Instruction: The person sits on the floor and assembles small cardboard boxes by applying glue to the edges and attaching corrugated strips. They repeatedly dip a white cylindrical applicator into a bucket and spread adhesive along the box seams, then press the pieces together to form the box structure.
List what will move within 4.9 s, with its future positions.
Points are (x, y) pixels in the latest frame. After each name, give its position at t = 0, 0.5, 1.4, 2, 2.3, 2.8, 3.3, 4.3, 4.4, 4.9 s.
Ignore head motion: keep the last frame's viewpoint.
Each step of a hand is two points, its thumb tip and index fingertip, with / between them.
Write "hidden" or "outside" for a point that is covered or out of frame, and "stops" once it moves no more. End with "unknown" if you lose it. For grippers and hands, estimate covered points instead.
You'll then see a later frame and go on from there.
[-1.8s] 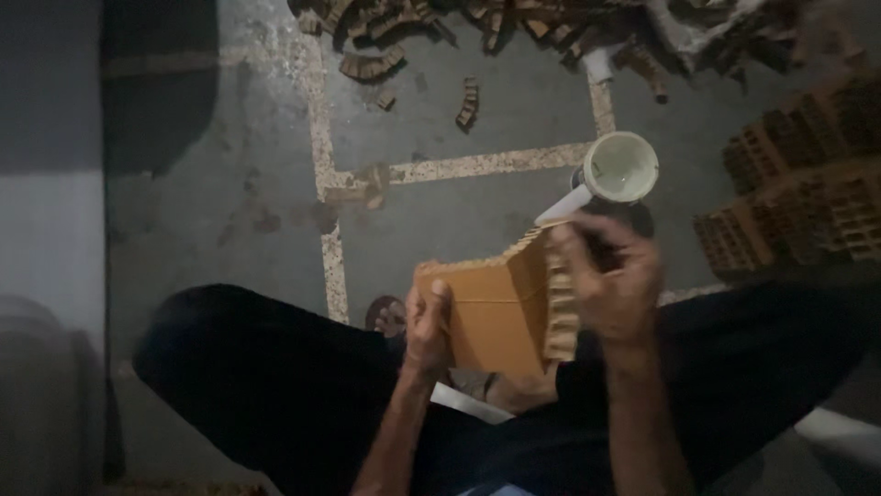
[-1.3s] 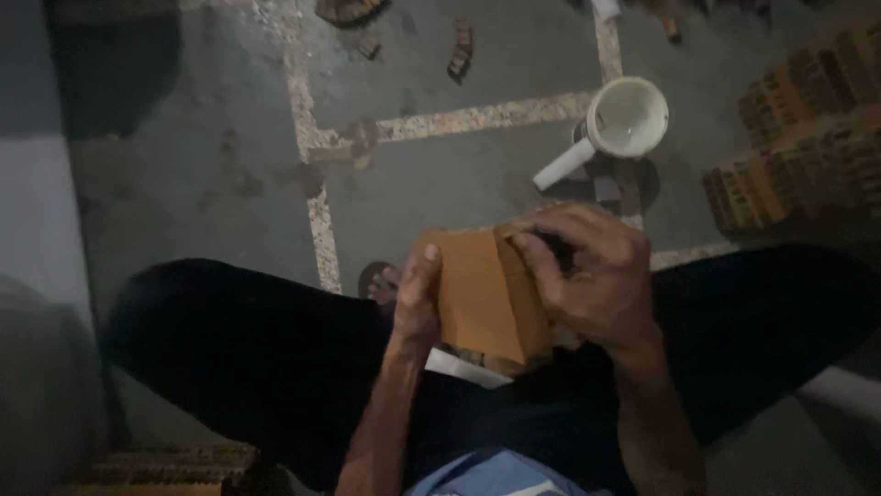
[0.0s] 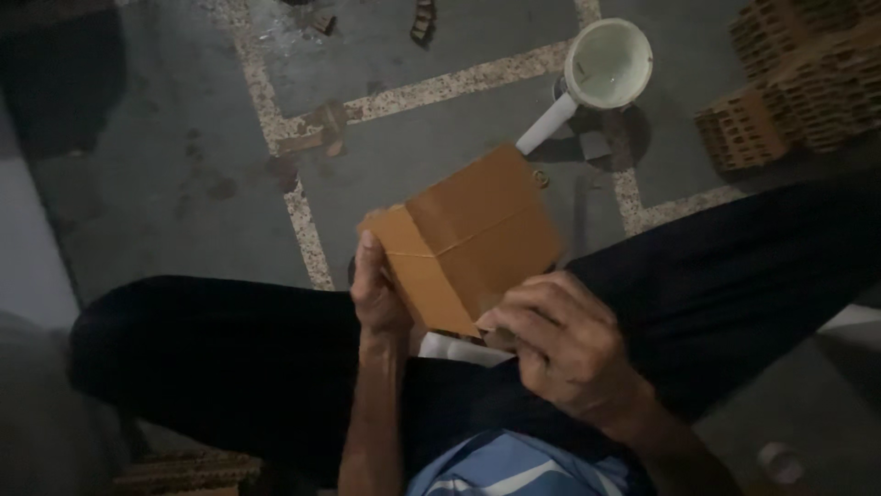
brown honeycomb cardboard corner box: (463, 244) (456, 240) (464, 236) (459, 214) (457, 209) (463, 210) (461, 245) stops
left hand: (368, 234)/(406, 226) (359, 240)/(400, 227) (374, 231)/(401, 217) (399, 221)/(369, 206) (413, 231)/(391, 212) (425, 226)/(402, 215) (438, 237)/(423, 227) stops
right hand: (520, 325)/(499, 310) (589, 253)/(573, 237) (581, 244)/(583, 226) (508, 189)/(497, 162) (499, 183)/(492, 152) (506, 184)/(505, 158) (513, 226)/(514, 208) (513, 222)/(512, 212) (512, 225)/(511, 214) (515, 219)/(512, 207)

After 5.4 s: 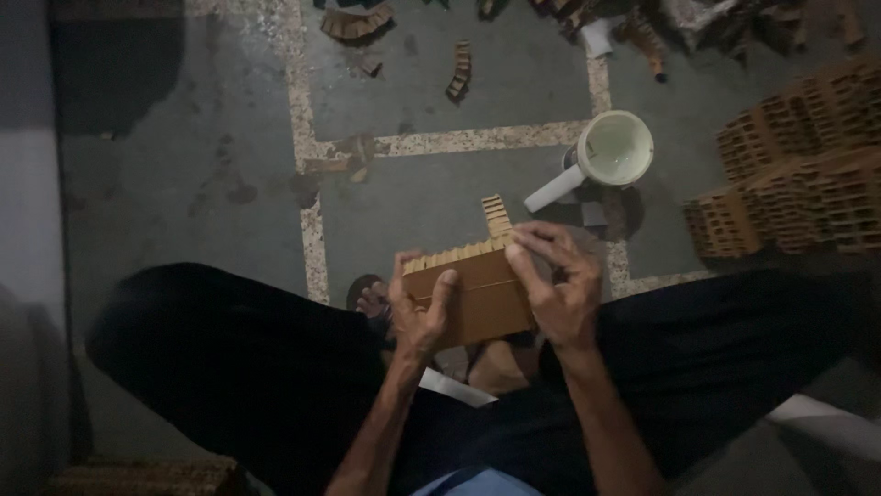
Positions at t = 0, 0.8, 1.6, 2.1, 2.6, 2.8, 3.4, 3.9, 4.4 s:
brown honeycomb cardboard corner box: (471, 285) (456, 265) (460, 257) (466, 250) (503, 222) (502, 224) (472, 242) (498, 282) (490, 291)
left hand: (449, 270)/(430, 260) (416, 261)/(408, 251) (394, 257)/(411, 251) (395, 256)/(421, 239) (376, 252)/(386, 251) (416, 255)/(422, 244) (420, 250)/(415, 247) (455, 277)/(445, 254) (465, 282)/(452, 255)
right hand: (516, 251)/(515, 235) (508, 308)/(513, 272) (549, 324)/(546, 307) (476, 325)/(535, 246) (553, 260)/(545, 252) (551, 256)/(539, 256) (510, 286)/(523, 270) (497, 350)/(540, 231) (510, 308)/(508, 242)

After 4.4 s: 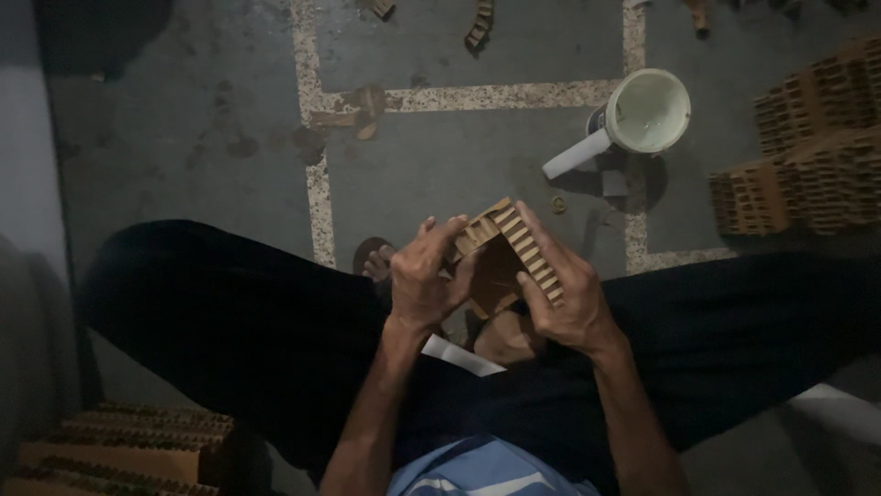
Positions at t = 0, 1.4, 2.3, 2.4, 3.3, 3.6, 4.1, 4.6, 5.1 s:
left hand: (477, 247)/(464, 217) (479, 251)/(469, 222) (476, 260)/(489, 213) (477, 259)/(490, 212) (478, 253)/(493, 213) (478, 254)/(493, 215) (469, 263)/(495, 214) (466, 272)/(497, 214) (466, 270)/(497, 214)

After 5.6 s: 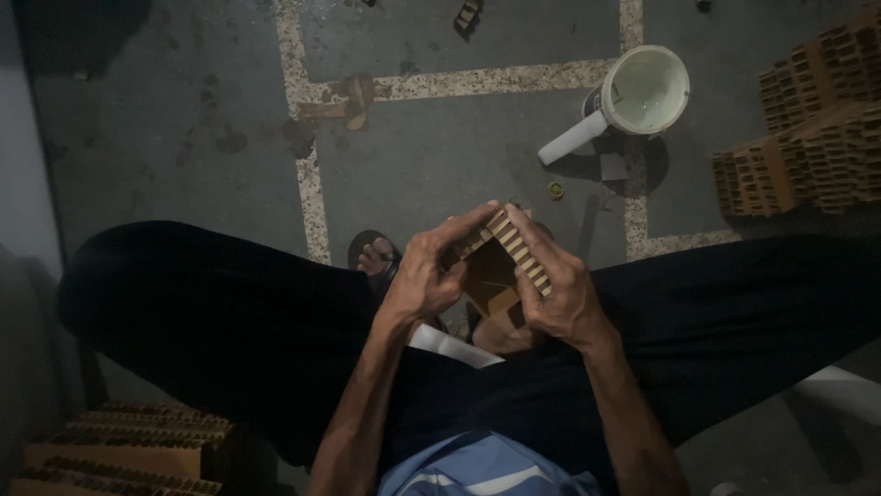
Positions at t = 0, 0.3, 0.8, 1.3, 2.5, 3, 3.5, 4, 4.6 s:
brown honeycomb cardboard corner box: (497, 256) (497, 256) (497, 255) (497, 255) (479, 218) (473, 200) (483, 200) (506, 203) (616, 142)
left hand: (460, 261)/(493, 205) (461, 263)/(491, 205) (458, 265)/(492, 206) (457, 264)/(491, 206) (462, 256)/(469, 201) (471, 255)/(486, 223) (474, 256)/(472, 230) (481, 267)/(416, 212) (361, 206)/(356, 182)
right hand: (520, 268)/(514, 207) (520, 269)/(513, 208) (520, 268)/(512, 207) (520, 269)/(513, 208) (527, 270)/(536, 199) (532, 264)/(542, 200) (535, 260)/(555, 198) (559, 241)/(572, 216) (667, 215)/(641, 205)

